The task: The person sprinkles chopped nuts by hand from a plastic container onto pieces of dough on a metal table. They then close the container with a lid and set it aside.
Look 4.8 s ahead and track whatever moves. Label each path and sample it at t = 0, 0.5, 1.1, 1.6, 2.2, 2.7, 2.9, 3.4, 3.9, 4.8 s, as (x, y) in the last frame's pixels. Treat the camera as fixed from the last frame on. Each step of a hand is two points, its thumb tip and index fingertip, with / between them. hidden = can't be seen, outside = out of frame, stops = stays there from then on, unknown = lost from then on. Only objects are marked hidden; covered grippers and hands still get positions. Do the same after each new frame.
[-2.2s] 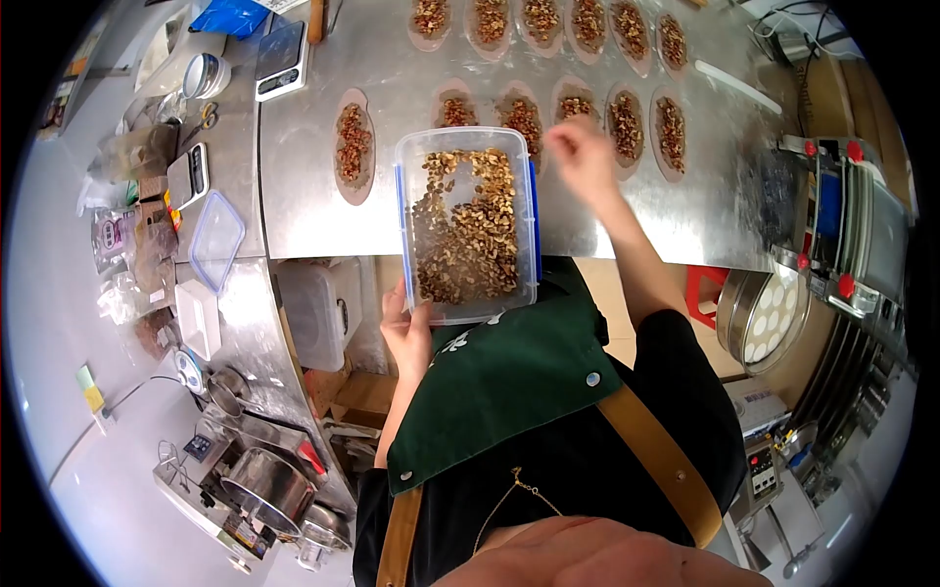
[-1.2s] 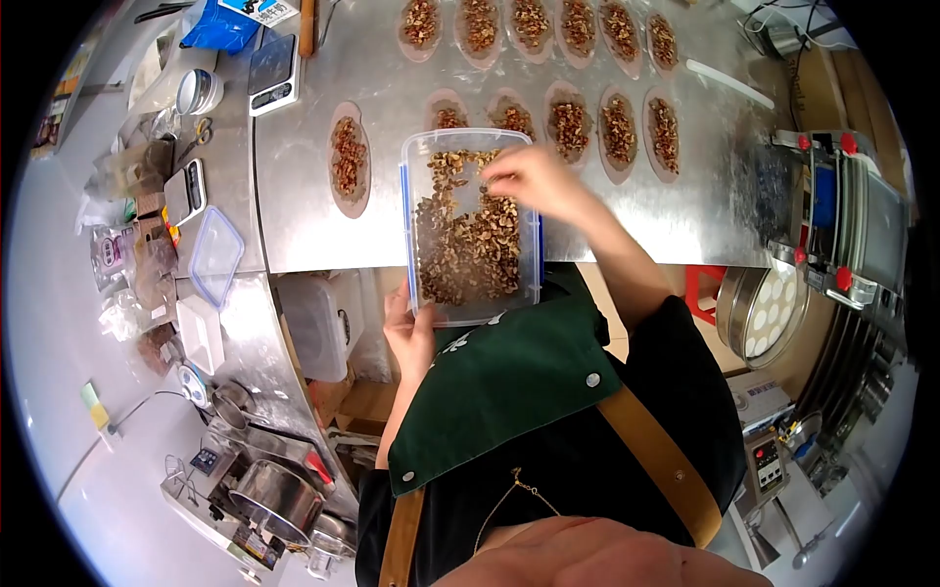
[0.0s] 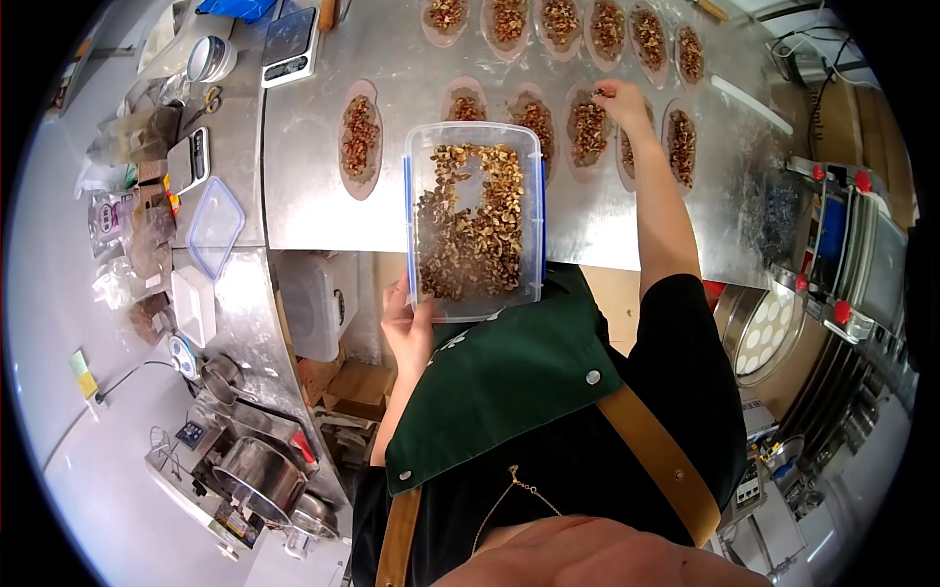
clear plastic container of chopped nuts with blue clips: (474, 220) (470, 222) (469, 225) (467, 227) (459, 235) (441, 248) (437, 250) (441, 247) (451, 242) (467, 242)
left hand: (427, 301)/(414, 267) (425, 304)/(413, 270) (424, 306)/(411, 272) (423, 307)/(409, 274) (419, 316)/(407, 284) (408, 330)/(390, 298) (407, 332)/(391, 303) (408, 329)/(393, 298) (410, 320)/(396, 288) (419, 317)/(407, 285)
right hand: (597, 97)/(597, 84) (596, 94)/(594, 84) (592, 97)/(587, 87) (593, 136)/(595, 121) (607, 129)/(613, 117) (528, 118)/(527, 108) (536, 115)/(529, 106) (542, 124)/(534, 115) (473, 214)/(463, 207) (458, 230)/(453, 222)

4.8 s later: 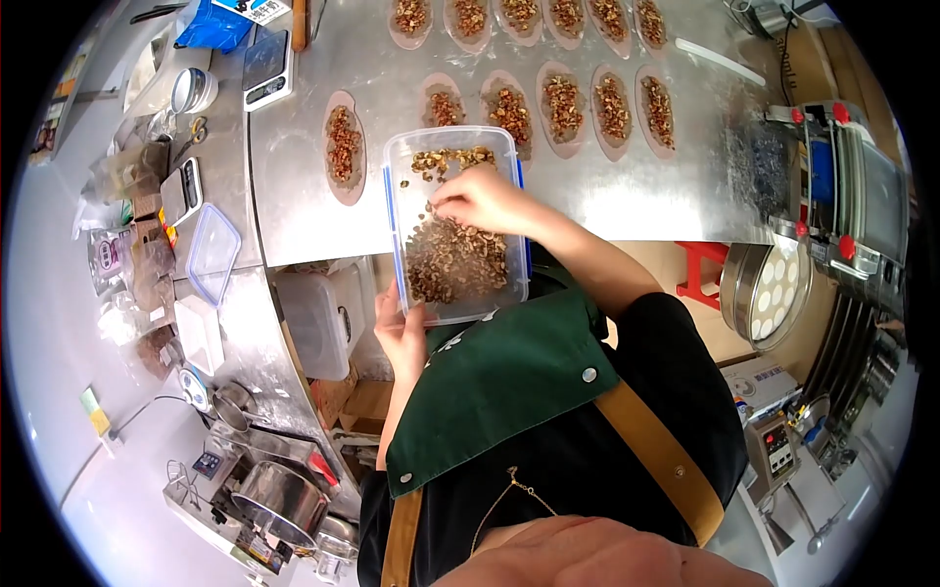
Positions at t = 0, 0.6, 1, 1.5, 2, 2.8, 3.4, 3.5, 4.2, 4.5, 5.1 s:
clear plastic container of chopped nuts with blue clips: (455, 225) (449, 228) (445, 229) (434, 229) stops
left hand: (417, 306)/(401, 275) (414, 311)/(396, 278) (412, 313)/(394, 282) (406, 313)/(387, 284) (403, 316)/(383, 287) (405, 312)/(388, 282) (406, 315)/(388, 286) stops
right hand: (444, 210)/(438, 204) (574, 99)/(570, 98) (568, 94)/(568, 98) (523, 129)/(524, 128) (513, 120)/(513, 107) (453, 234)/(447, 223) (442, 217)/(435, 218) (449, 194)/(440, 191) (518, 133)/(513, 125) (515, 119)/(512, 110) (517, 105)/(511, 96)

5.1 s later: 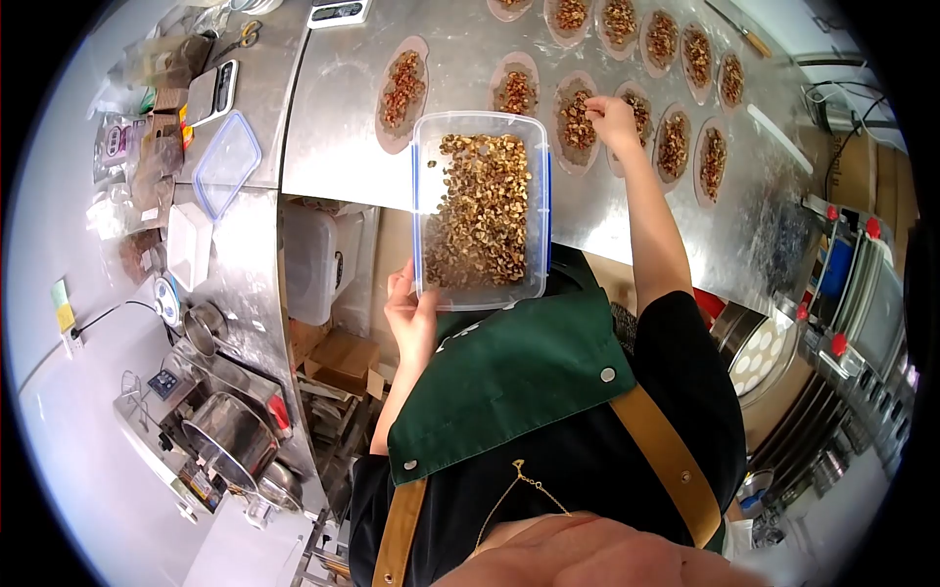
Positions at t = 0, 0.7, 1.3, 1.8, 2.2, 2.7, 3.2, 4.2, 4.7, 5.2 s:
clear plastic container of chopped nuts with blue clips: (482, 210) (470, 202) (358, 171) (339, 161) (329, 154) (335, 157) (335, 161) (345, 155) stops
left hand: (434, 288)/(419, 254) (430, 285)/(416, 253) (302, 232)/(301, 204) (280, 218)/(282, 188) (276, 216)/(277, 192) (284, 223)/(282, 198) (286, 228)/(283, 202) (294, 226)/(290, 195) stops
right hand: (591, 111)/(587, 101) (566, 102)/(560, 96) (365, 195)/(371, 193) (366, 135)/(366, 126) (519, 82)/(525, 82) (518, 84)/(529, 75) (516, 101)/(526, 91) (352, 190)/(354, 188) (448, 98)/(445, 92) (514, 95)/(524, 91)

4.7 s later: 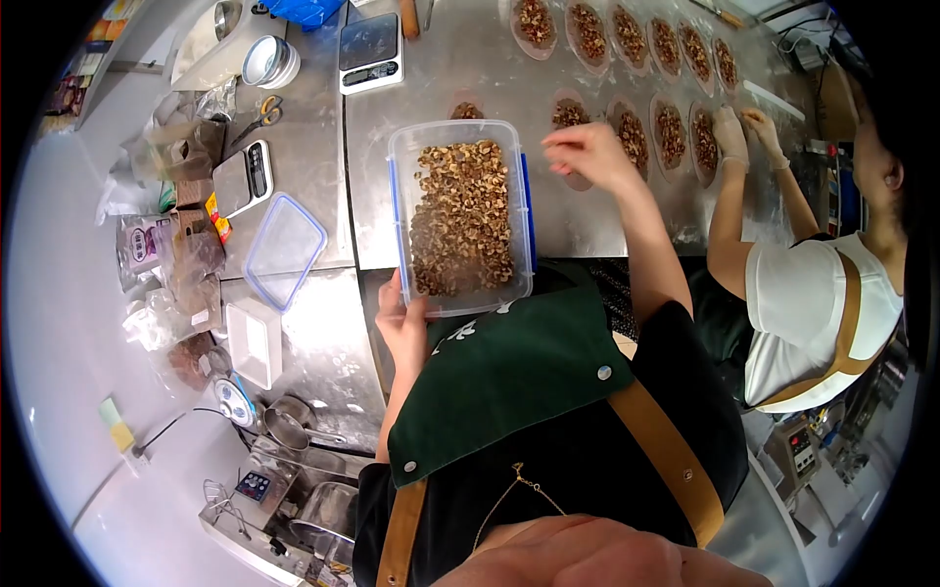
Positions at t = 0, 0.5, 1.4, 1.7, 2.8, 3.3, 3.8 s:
right hand: (550, 149)/(542, 144) (575, 131)/(580, 125) (482, 269)/(482, 266) (477, 276)/(474, 271) (487, 242)/(481, 235) (585, 159)/(589, 152) (585, 155)/(587, 145)

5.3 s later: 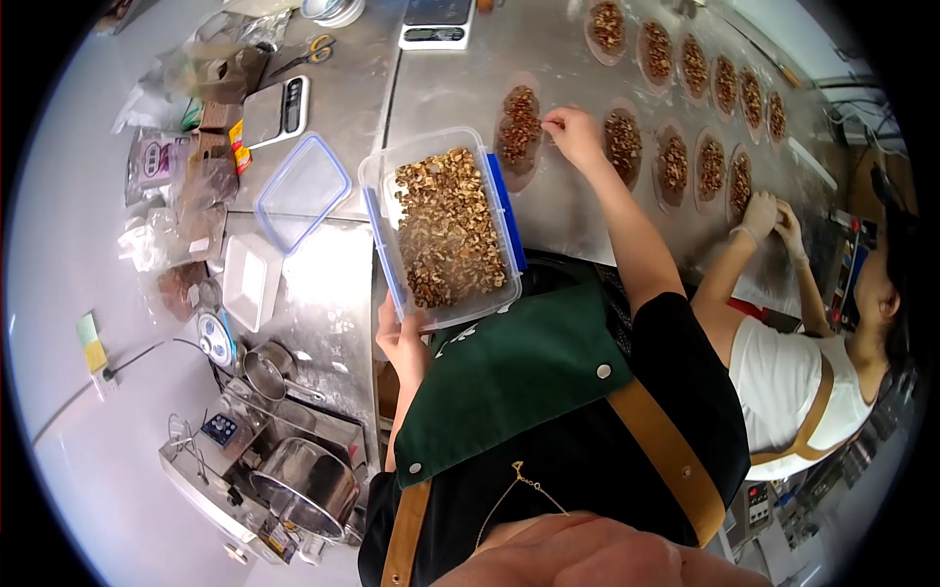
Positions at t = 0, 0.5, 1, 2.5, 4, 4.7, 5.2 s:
clear plastic container of chopped nuts with blue clips: (442, 229) (432, 234) (453, 223) (464, 219) (491, 209) (441, 211) (422, 214)
left hand: (416, 311)/(402, 285) (414, 318)/(397, 293) (421, 304)/(408, 280) (430, 299)/(416, 273) (445, 290)/(434, 256) (397, 279)/(389, 253) (384, 287)/(374, 261)
right hand: (546, 123)/(548, 121) (547, 112)/(544, 107) (609, 122)/(611, 117) (642, 144)/(642, 139) (492, 200)/(482, 185) (454, 192)/(446, 186) (525, 117)/(523, 107)

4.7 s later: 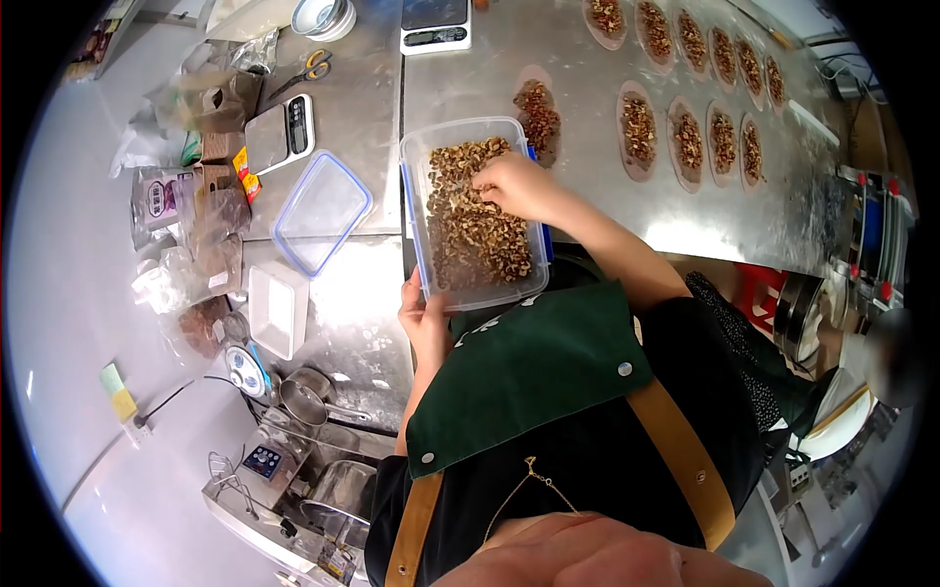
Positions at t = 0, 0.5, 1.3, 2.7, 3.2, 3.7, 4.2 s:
clear plastic container of chopped nuts with blue clips: (476, 214) (456, 220) (453, 221) (465, 220) stops
left hand: (440, 289)/(428, 264) (426, 299)/(412, 273) (425, 302)/(412, 276) (431, 300)/(419, 272) stops
right hand: (488, 194)/(479, 188) (543, 110)/(538, 100) (543, 124)/(536, 111) (474, 272)/(477, 269) (478, 271)/(480, 269) (550, 135)/(547, 129) (542, 127)/(539, 119)

